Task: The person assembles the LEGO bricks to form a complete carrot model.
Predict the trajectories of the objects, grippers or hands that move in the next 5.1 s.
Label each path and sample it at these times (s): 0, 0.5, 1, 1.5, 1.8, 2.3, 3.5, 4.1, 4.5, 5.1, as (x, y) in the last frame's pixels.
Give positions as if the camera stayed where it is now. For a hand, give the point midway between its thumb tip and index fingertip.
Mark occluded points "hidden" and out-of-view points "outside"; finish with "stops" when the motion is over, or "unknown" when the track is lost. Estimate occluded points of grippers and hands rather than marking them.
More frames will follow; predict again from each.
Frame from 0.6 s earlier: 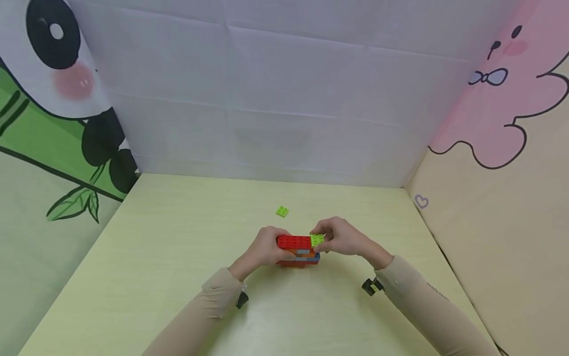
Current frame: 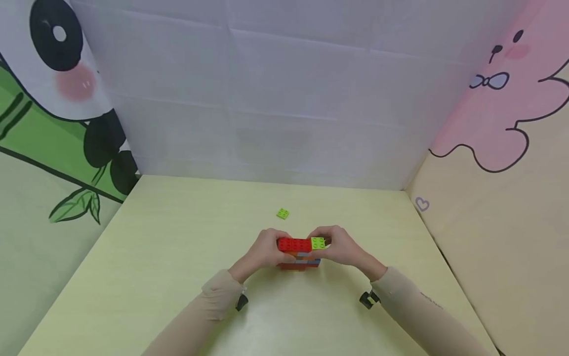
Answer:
lime green square LEGO brick: (283, 214) (283, 214) (283, 214) (286, 214) (284, 215) (283, 219) (278, 215) (275, 228) (279, 238) (281, 242)
left hand: (288, 251) (289, 251) (286, 250) (276, 212) (275, 212) (279, 220) (276, 217) (275, 231) (277, 241) (279, 244)

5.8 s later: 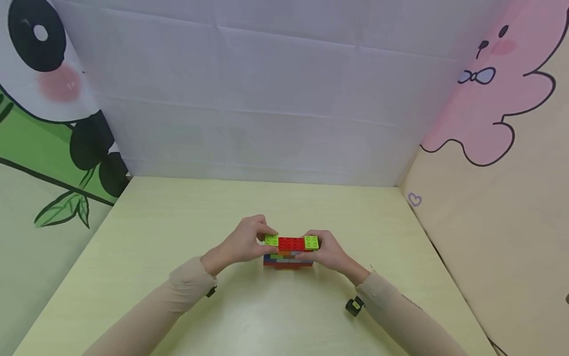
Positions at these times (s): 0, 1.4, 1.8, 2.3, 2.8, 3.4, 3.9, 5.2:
multicolored LEGO brick assembly: (289, 254) (289, 251) (286, 240) (281, 229) (282, 227) (281, 223) (281, 219) (279, 224)
lime green square LEGO brick: (311, 242) (311, 239) (306, 229) (299, 217) (302, 214) (300, 206) (297, 199) (295, 209)
lime green square LEGO brick: (271, 240) (271, 240) (267, 227) (263, 217) (265, 214) (266, 205) (266, 198) (265, 208)
left hand: (271, 242) (273, 244) (268, 233) (263, 226) (258, 226) (257, 220) stops
right hand: (289, 249) (288, 247) (284, 235) (283, 226) (289, 228) (292, 221) stops

